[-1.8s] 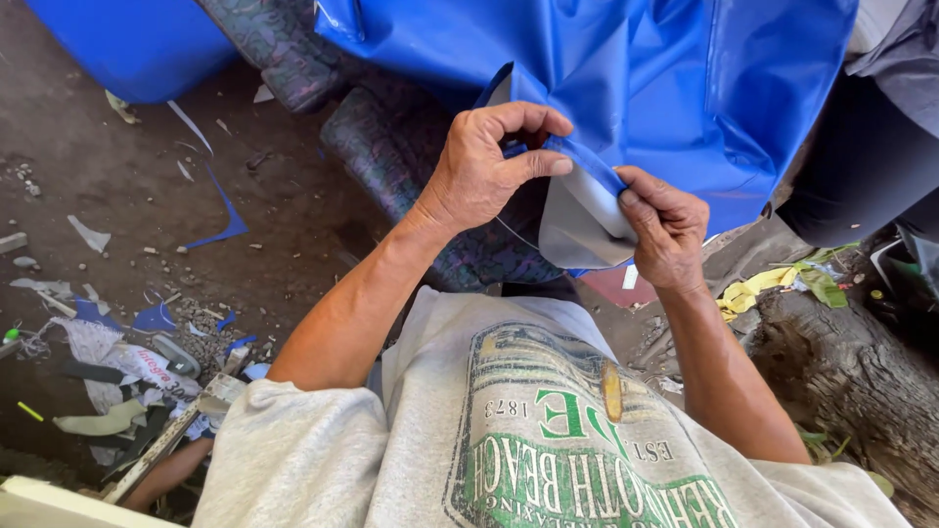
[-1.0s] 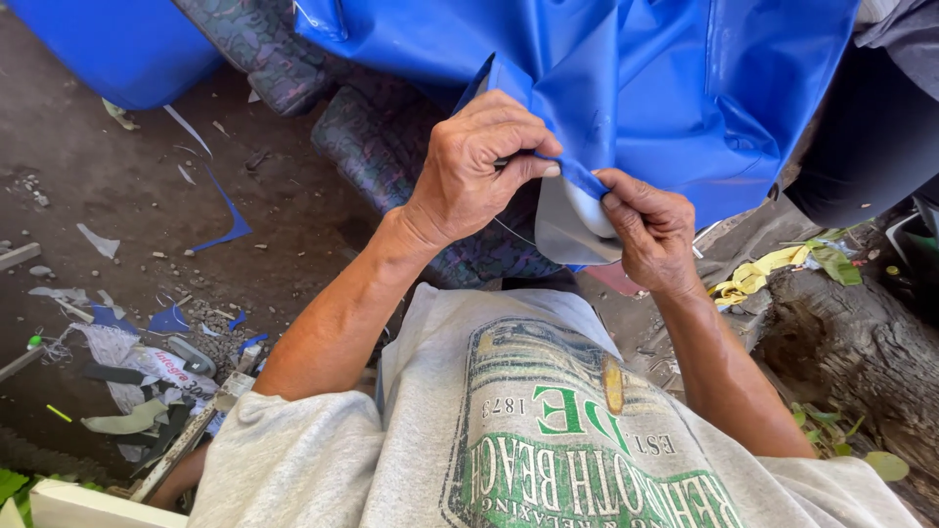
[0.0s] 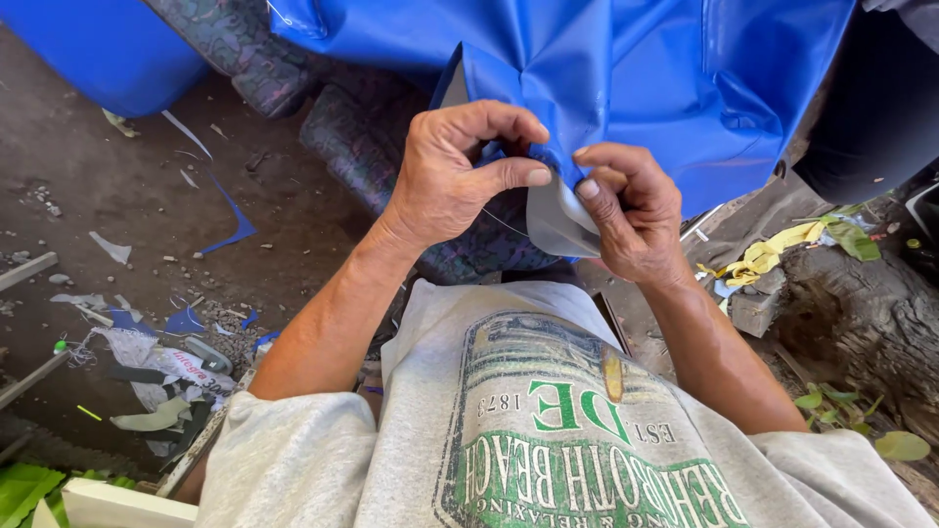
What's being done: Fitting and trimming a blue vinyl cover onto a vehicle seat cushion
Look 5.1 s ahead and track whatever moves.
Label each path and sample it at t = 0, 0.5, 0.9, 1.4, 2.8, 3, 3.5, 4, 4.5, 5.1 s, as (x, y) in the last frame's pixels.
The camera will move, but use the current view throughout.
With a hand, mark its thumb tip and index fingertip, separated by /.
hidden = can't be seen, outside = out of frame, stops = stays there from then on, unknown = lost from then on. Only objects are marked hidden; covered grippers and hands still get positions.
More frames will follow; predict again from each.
blue vinyl seat cover: (616, 81) (610, 85) (616, 86) (623, 83) (607, 107) (600, 103) (596, 87) (594, 87) (602, 91) (567, 144)
thin metal wire: (505, 224) (506, 224) (515, 225) (520, 220) (500, 229) (501, 236) (510, 233) (505, 231) (504, 224) (512, 247)
left hand: (552, 174)/(540, 139) (552, 179)/(542, 159) (544, 174)/(545, 159) (550, 183)/(551, 185) (543, 180)/(545, 166) (554, 169)/(538, 141) (540, 181)/(548, 124) (533, 155)/(541, 152) (521, 167)/(518, 168) (462, 215)/(454, 223)
right hand: (585, 184)/(581, 160) (580, 194)/(569, 174) (574, 190)/(564, 170) (572, 199)/(559, 184) (557, 191)/(554, 184) (567, 189)/(565, 173) (579, 171)/(570, 169) (565, 177)/(558, 173) (533, 194)/(526, 176) (472, 187)/(499, 204)

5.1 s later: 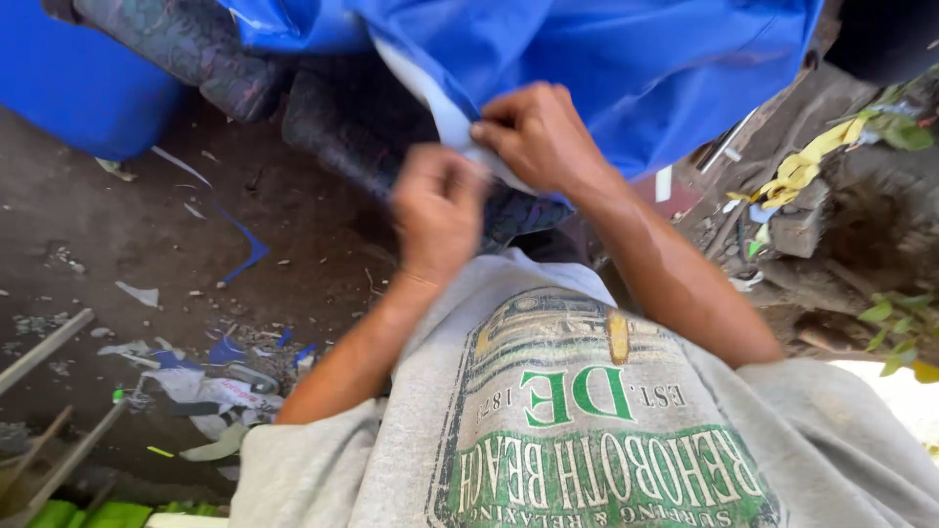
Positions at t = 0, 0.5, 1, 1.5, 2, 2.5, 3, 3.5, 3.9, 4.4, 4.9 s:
blue vinyl seat cover: (580, 51) (498, 97) (590, 39) (521, 77) (497, 103) (524, 124) (512, 104) (505, 69) (489, 61) (494, 42) (499, 39)
black-handled pliers: hidden hidden hidden (658, 262) (569, 274) (591, 239) (582, 228) (587, 224) (598, 214) (587, 237) (581, 231)
thin metal wire: (537, 190) (540, 208) (608, 179) (584, 207) (587, 228) (608, 224) (591, 212) (596, 195) (611, 200) (590, 186) (586, 185)
left hand: (473, 162)/(466, 173) (522, 172)/(532, 173) (561, 119)/(572, 137) (556, 169)/(553, 186) (583, 194)/(567, 202) (611, 203)/(593, 209) (595, 195)/(581, 197) (597, 166)/(583, 170) (604, 162)/(583, 166) (582, 150)/(566, 155) (576, 144)/(562, 156)
right hand: (478, 131)/(512, 143) (644, 144)/(649, 132) (609, 147)/(633, 138) (626, 295)/(640, 288) (538, 317)/(541, 269) (546, 262)/(567, 235) (549, 248)/(550, 235) (548, 262)/(572, 217) (571, 228)/(556, 244) (537, 277)/(550, 243) (555, 251)/(583, 222)

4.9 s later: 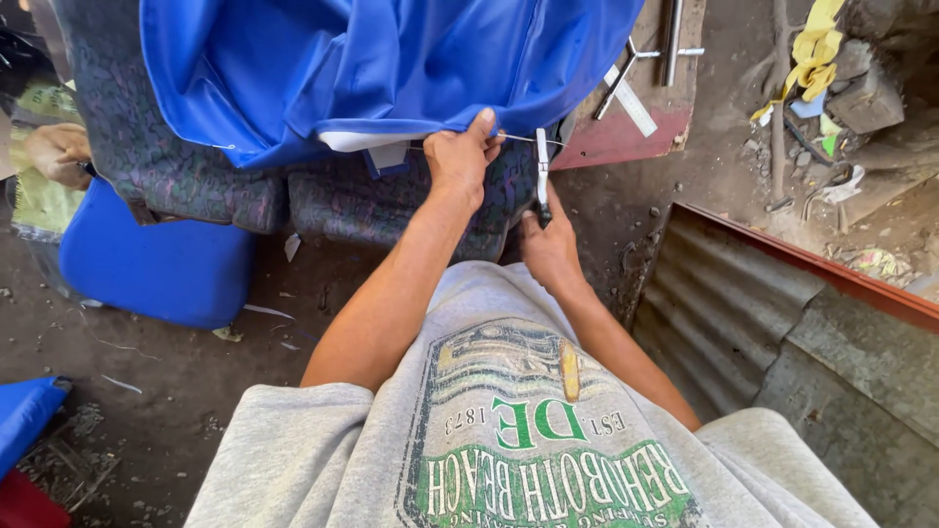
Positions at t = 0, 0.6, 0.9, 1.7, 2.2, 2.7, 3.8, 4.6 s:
blue vinyl seat cover: (384, 66) outside outside (381, 68) (375, 76) (379, 78) (378, 90) (383, 92)
black-handled pliers: (541, 179) (564, 188) (514, 201) (540, 182) (540, 184) (583, 173) (534, 188) (536, 186)
thin metal wire: (522, 138) (523, 152) (523, 160) (517, 132) (514, 135) (519, 173) hidden hidden
left hand: (493, 110)/(491, 127) (481, 111)/(486, 131) (503, 100)/(501, 112) (504, 108)/(502, 134) (511, 109)/(506, 138) (504, 121)/(513, 141) (517, 131)/(513, 142) (517, 127)/(518, 147)
right hand: (525, 207)/(541, 172) (542, 220)/(550, 185) (495, 230)/(498, 198) (523, 240)/(544, 174) (531, 239)/(546, 185) (576, 249)/(577, 172) (521, 218)/(527, 194) (520, 238)/(536, 179)

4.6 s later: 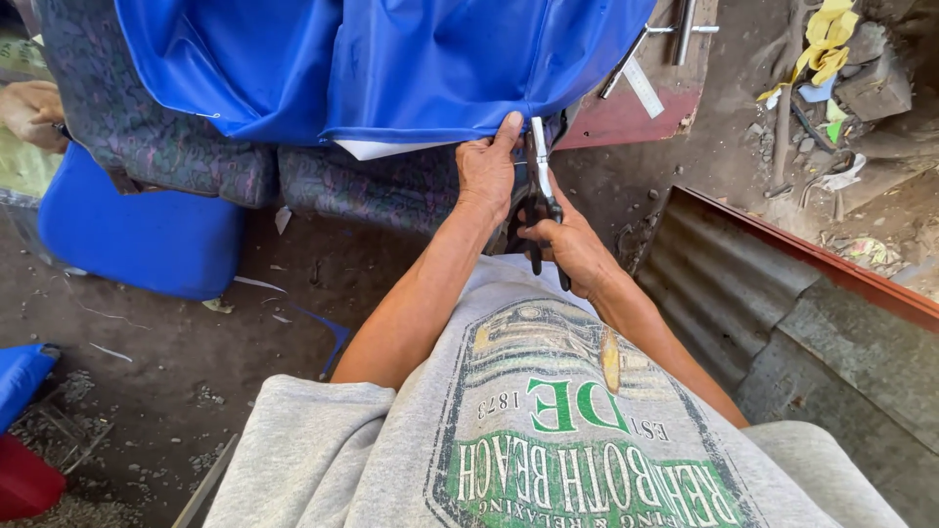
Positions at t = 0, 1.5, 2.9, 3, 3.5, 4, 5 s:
blue vinyl seat cover: (381, 67) (406, 74) (378, 49) (378, 48) (422, 71) stops
black-handled pliers: (541, 176) (535, 154) outside outside (481, 247) (403, 292) (410, 278)
thin metal wire: hidden hidden (222, 369) (254, 347) (319, 303) (330, 302) (355, 294)
left hand: (523, 110)/(523, 132) (497, 120)/(502, 136) (216, 399)/(247, 379) (257, 374)/(273, 356) (317, 313)/(323, 285) (305, 334)/(307, 310) (340, 310)/(340, 291)
right hand: (522, 231)/(541, 168) (514, 182)/(522, 172) (549, 15)/outside (578, 33)/outside (489, 292)/(498, 275) (407, 325)/(412, 304) (454, 321)/(402, 292)

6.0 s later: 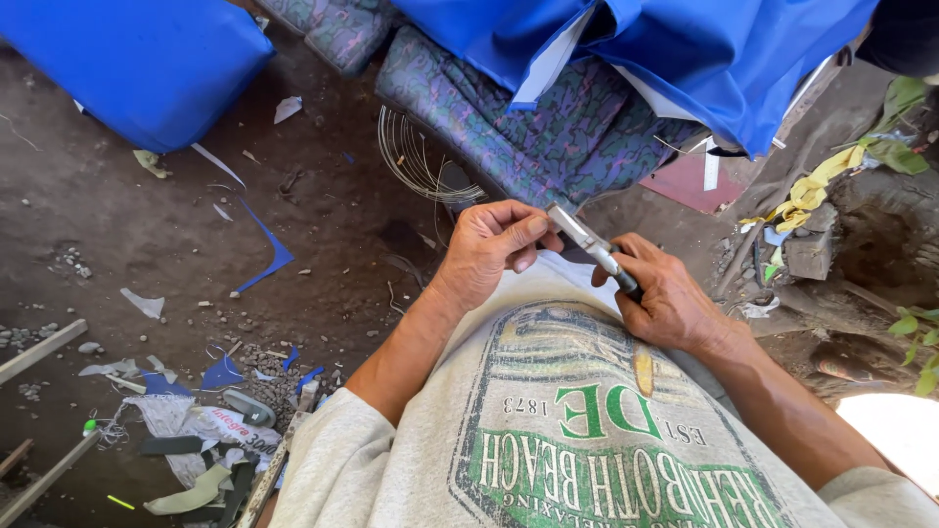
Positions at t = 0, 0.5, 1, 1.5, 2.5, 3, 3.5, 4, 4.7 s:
blue vinyl seat cover: (653, 50) (653, 50) (653, 50) (644, 19) outside (670, 17) (671, 21) (660, 27) outside
black-handled pliers: (594, 246) (606, 240) (609, 116) stops
thin metal wire: (552, 219) (570, 222) (512, 107) (634, 135) (599, 103) (600, 111) (593, 122) (600, 126) (621, 140)
left hand: (548, 223)/(554, 221) (554, 239)/(563, 226) (532, 132)/(533, 122) (506, 77)/(484, 96) (564, 28)/(551, 3) (550, 57)/(548, 37) (551, 61)/(555, 42) (585, 95)/(576, 72) (621, 96)/(607, 91)
right hand: (626, 294)/(602, 286) (628, 292)/(611, 289) (561, 162)/(569, 135) (641, 201)/(640, 174) (638, 173)/(633, 144) (633, 181)/(630, 152) (625, 186)/(618, 161) (623, 161)/(606, 144) (627, 161)/(628, 166)

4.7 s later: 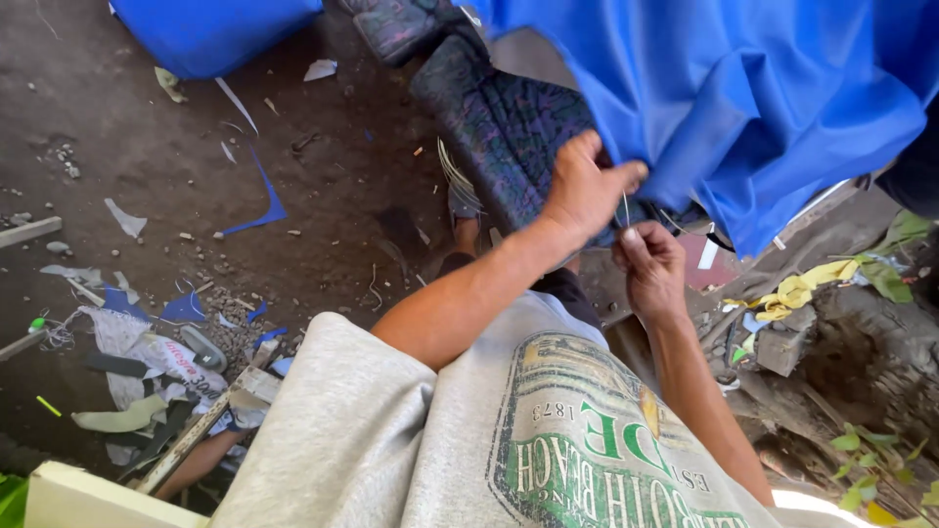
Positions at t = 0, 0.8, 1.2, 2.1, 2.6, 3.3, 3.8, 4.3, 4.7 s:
blue vinyl seat cover: (719, 88) (726, 63) (728, 67) (797, 56) (775, 64) (778, 46) (741, 63) (775, 57) (687, 102)
left hand: (637, 172)/(626, 164) (641, 217)/(635, 205) (576, 146)/(603, 88) (631, 143)/(629, 145) (614, 143)/(616, 148) (600, 156)/(621, 143) (551, 84)/(570, 70) (545, 4)/outside (444, 102)/(432, 93)
right hand: (626, 232)/(627, 237) (575, 103)/(567, 74) (652, 151)/(642, 137) (669, 170)/(631, 168) (635, 171)/(608, 170) (626, 155)/(621, 149) (571, 207)/(591, 182) (648, 208)/(648, 186) (593, 202)/(587, 183)

